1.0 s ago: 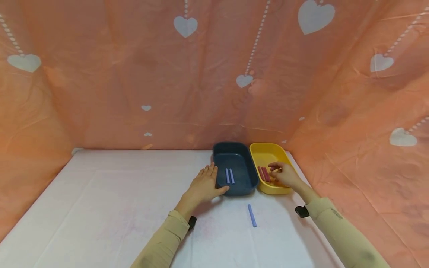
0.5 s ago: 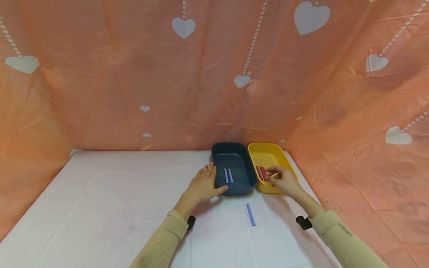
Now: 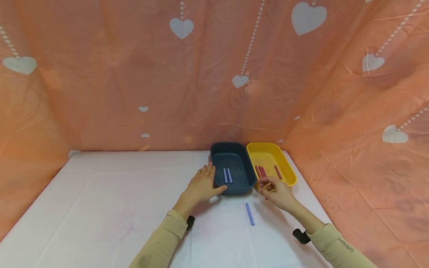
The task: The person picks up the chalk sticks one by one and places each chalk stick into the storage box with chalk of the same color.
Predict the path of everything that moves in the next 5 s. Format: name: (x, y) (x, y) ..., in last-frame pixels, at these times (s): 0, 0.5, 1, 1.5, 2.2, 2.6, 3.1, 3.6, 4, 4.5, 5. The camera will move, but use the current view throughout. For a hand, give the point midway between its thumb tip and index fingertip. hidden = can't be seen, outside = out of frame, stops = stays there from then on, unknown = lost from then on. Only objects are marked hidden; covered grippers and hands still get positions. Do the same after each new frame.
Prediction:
blue chalk stick: (250, 214) (250, 214) (250, 214) (250, 214) (250, 214) (250, 215) (250, 209) (247, 196) (244, 185) (239, 175) (235, 174)
right hand: (256, 188) (248, 200) (244, 206) (243, 208) (243, 209) (243, 208) (244, 202) (242, 189) (240, 179) (236, 170) (231, 167)

